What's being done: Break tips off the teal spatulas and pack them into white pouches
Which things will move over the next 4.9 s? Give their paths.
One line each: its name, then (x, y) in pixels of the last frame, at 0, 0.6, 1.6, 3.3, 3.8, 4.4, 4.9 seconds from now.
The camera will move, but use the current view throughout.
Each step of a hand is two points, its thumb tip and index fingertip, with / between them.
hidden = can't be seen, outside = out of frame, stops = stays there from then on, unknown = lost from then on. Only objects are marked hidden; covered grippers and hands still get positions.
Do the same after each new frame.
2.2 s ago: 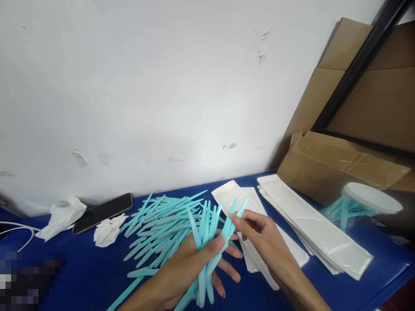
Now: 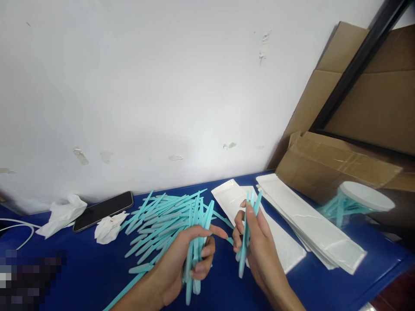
bunch of teal spatulas: (196, 246) (202, 249) (197, 247) (129, 196) (150, 200) (158, 207) (149, 209)
white padded pouch: (265, 227) (265, 227) (265, 227) hidden hidden (189, 280) (162, 283)
small bunch of teal spatulas: (247, 232) (232, 241) (236, 239) hidden hidden hidden hidden
left hand: (210, 229)/(224, 236) (209, 248)/(217, 269) (213, 244)/(229, 238) (147, 171)/(147, 200) (176, 190)/(168, 207) (177, 207)/(157, 228) (169, 204)/(146, 227)
right hand: (247, 204)/(238, 209) (215, 221)/(219, 239) (236, 213)/(225, 227) unknown

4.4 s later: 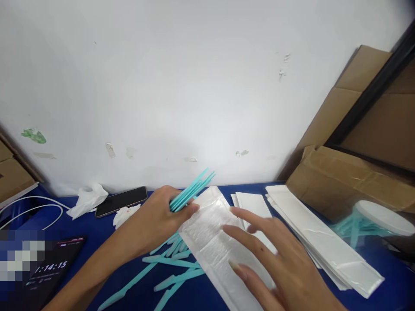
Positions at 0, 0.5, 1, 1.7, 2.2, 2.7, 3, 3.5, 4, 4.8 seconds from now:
bunch of teal spatulas: (182, 200) (175, 201) (144, 182) (161, 188) (160, 186) (165, 199) hidden hidden hidden hidden
white padded pouch: (227, 252) (215, 250) (197, 262) (203, 251) (192, 256) (195, 238) (195, 230) (206, 219) (221, 239) (272, 241)
pile of teal spatulas: (174, 251) (174, 251) (174, 251) (174, 251) (174, 251) (174, 251) (174, 251) (174, 251) (174, 251) (185, 225)
left hand: (198, 203)/(180, 218) (192, 199)/(172, 216) (159, 156)/(162, 183) (173, 167)/(191, 175) (172, 163)/(190, 177) (197, 183)/(194, 178) (180, 170)/(191, 166) (197, 187)/(200, 176) (202, 189)/(197, 190) (188, 223)/(188, 208)
right hand: (237, 264)/(223, 228) (202, 241)/(204, 238) (179, 261)/(188, 256) (184, 243)/(193, 236) (177, 257)/(188, 248) (185, 228)/(194, 226) (194, 219)/(203, 220) (226, 181)/(237, 137) (240, 194)/(232, 191) (237, 194)/(238, 187)

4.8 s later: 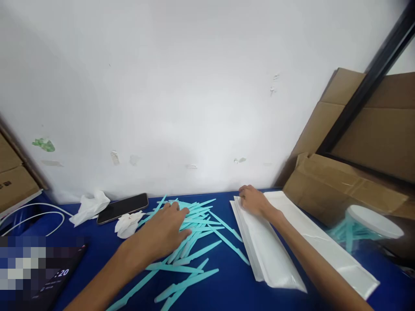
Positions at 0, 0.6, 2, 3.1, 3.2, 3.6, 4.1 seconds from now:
pile of teal spatulas: (187, 229) (185, 228) (185, 234) (182, 244) stops
bunch of teal spatulas: hidden hidden (188, 212) (200, 224) (200, 221) (184, 209) (181, 196)
single teal spatula: hidden hidden hidden (231, 202) (235, 200) (252, 192) hidden
left hand: (190, 227)/(189, 213) (182, 219)/(180, 205) (196, 215)/(196, 200) (215, 229)/(208, 237) (213, 228)/(202, 239) (197, 220)/(184, 225) (198, 193)/(188, 207)
right hand: (236, 199)/(237, 193) (199, 235)/(190, 201) (215, 217)/(206, 214) (217, 219)/(200, 210) unknown

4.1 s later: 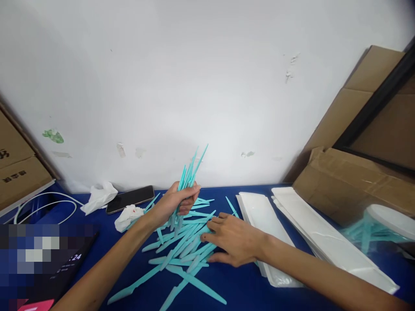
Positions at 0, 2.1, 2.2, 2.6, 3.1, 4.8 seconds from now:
bunch of teal spatulas: (185, 190) (203, 209) (205, 214) (211, 222) (210, 224) (205, 255)
white padded pouch: (331, 237) (331, 237) (331, 237) (321, 235) (323, 225) (281, 237)
left hand: (203, 187)/(193, 201) (219, 200)/(211, 223) (221, 199)/(212, 219) (229, 210)/(222, 220) (228, 210)/(223, 221) unknown
right hand: (209, 265)/(205, 241) (219, 215)/(202, 224) unknown

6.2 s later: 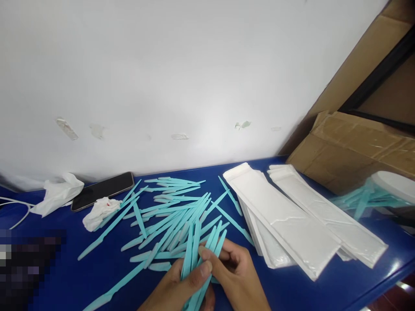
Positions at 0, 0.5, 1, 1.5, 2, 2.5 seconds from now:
left hand: (208, 253)/(210, 255) (204, 248)/(208, 246) (209, 257)/(208, 251) (205, 256)/(210, 248) unknown
right hand: (205, 248)/(196, 257) (210, 242)/(196, 238) (210, 243)/(204, 243) (210, 244)/(206, 255) (211, 245)/(208, 257) (208, 245)/(213, 267)

